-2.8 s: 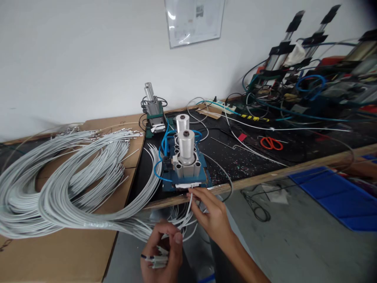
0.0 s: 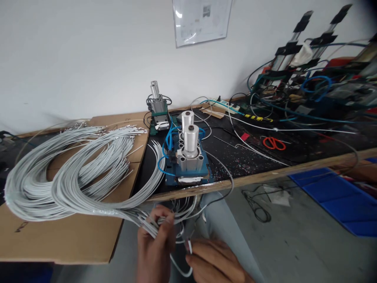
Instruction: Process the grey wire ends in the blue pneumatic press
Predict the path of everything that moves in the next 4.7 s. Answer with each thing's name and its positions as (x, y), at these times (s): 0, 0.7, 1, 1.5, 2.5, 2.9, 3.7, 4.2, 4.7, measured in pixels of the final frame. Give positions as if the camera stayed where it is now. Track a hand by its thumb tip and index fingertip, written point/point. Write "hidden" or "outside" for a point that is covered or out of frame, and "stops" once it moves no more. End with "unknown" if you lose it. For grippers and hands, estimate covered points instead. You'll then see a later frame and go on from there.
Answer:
single grey wire: (190, 255) (198, 251) hidden hidden hidden hidden hidden hidden hidden
single grey wire: hidden hidden hidden (202, 232) (188, 239) (190, 236) (186, 237) (193, 241) (190, 236)
left hand: (173, 213)/(173, 224) (183, 226)/(183, 229) (192, 222)/(200, 232) (179, 216)/(188, 221) (187, 229)/(187, 244) (185, 223)/(185, 236) (183, 224)/(183, 233) (177, 249)/(188, 252) (185, 218)/(185, 234)
right hand: (199, 264)/(184, 261) (208, 255)/(193, 247) (219, 237)/(209, 227) (205, 220)/(197, 235) (192, 237)/(195, 259) (193, 227)/(192, 254) (186, 229)/(186, 256) (192, 244)/(197, 256) (189, 227)/(184, 249)

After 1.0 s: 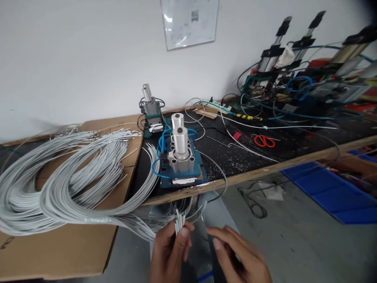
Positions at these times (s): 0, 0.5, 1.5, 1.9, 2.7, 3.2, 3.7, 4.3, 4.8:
single grey wire: hidden (196, 233) (183, 242) (185, 239) (181, 240) (188, 244) (184, 239) stops
left hand: (186, 225)/(195, 234) (173, 220)/(182, 224) (181, 232)/(182, 247) (180, 226)/(180, 239) (177, 227)/(178, 236) (173, 253)/(183, 256) (178, 221)/(179, 237) (183, 223)/(185, 237) (184, 224)/(185, 235)
right hand: (213, 238)/(203, 229) (198, 221)/(192, 238) (186, 240)/(190, 262) (187, 229)/(187, 257) (180, 232)/(182, 260) (186, 247)/(192, 258) (184, 230)/(179, 253) (184, 232)/(179, 256) (184, 231)/(181, 256)

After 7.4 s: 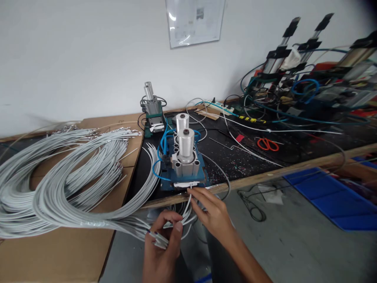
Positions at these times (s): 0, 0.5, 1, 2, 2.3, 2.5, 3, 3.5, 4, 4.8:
single grey wire: (189, 204) (190, 204) (189, 204) (188, 243) (198, 238) hidden hidden hidden hidden hidden
single grey wire: hidden hidden hidden hidden hidden hidden (197, 244) (190, 246) (181, 248) (182, 251)
right hand: (193, 198)/(185, 191) (194, 197)/(185, 190) (194, 197)/(185, 191) (195, 248)/(178, 242) (209, 242)/(193, 235) (219, 245)/(205, 235) (201, 230)/(195, 246) (196, 246)/(197, 263) (184, 251)/(184, 269) (180, 241)/(176, 257)

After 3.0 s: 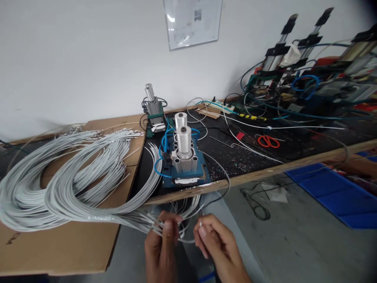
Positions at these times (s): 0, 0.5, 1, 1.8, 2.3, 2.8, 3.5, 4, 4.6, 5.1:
single grey wire: (197, 235) (191, 237) (182, 239) (183, 242) (183, 238) (183, 237) (183, 233) (184, 232) (186, 231) (189, 232)
left hand: (171, 220)/(184, 223) (185, 236)/(189, 248) (181, 236)/(183, 251) (180, 226)/(179, 233) (182, 225)/(181, 235) (182, 223)/(180, 236) (181, 221)/(182, 229) (182, 220)/(182, 228) (183, 222)/(182, 224) (183, 216)/(182, 227)
right hand: (200, 222)/(196, 237) (196, 237)/(197, 253) (184, 242)/(185, 259) (181, 233)/(177, 248) (184, 234)/(178, 229) (187, 234)/(180, 229) (187, 229)/(179, 226) (187, 230)/(180, 225) (187, 229)/(182, 225) (198, 236)/(185, 232)

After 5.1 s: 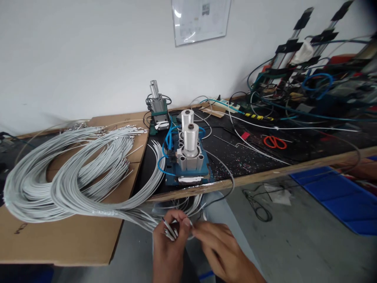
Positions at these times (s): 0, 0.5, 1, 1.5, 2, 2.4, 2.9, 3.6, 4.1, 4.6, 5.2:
single grey wire: (193, 230) (191, 227) (194, 209) (195, 197) (194, 198) (194, 198) (194, 197) (195, 198) (194, 197) (191, 229) (190, 234)
left hand: (187, 214)/(185, 225) (185, 210)/(186, 216) (183, 210)/(182, 210) (184, 209)/(184, 212) (185, 209)/(185, 213) (185, 210)/(185, 213) (185, 211)/(185, 214) (185, 212)/(186, 216) (184, 211)/(184, 215) (192, 217)/(190, 218) (190, 220)/(188, 221)
right hand: (201, 234)/(188, 230) (197, 231)/(182, 232) (198, 210)/(188, 205) (198, 196)/(189, 191) (198, 191)/(189, 187) (198, 191)/(189, 187) (198, 191)/(190, 187) (198, 191)/(191, 187) (197, 195)/(189, 193) (197, 232)/(180, 229) (196, 234)/(179, 230)

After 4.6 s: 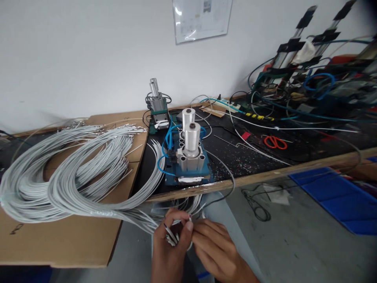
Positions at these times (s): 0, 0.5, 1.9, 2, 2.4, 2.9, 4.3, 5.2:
single grey wire: (191, 231) (190, 236) (192, 249) hidden hidden hidden hidden hidden
single grey wire: hidden hidden hidden hidden hidden (198, 238) (186, 245) (185, 245)
left hand: (192, 218)/(190, 220) (190, 221)/(187, 223) (192, 244)/(192, 241) (192, 245)/(194, 241) (197, 237)/(206, 243) (176, 226)/(186, 229) (181, 236)/(185, 247) (185, 235)/(183, 242)

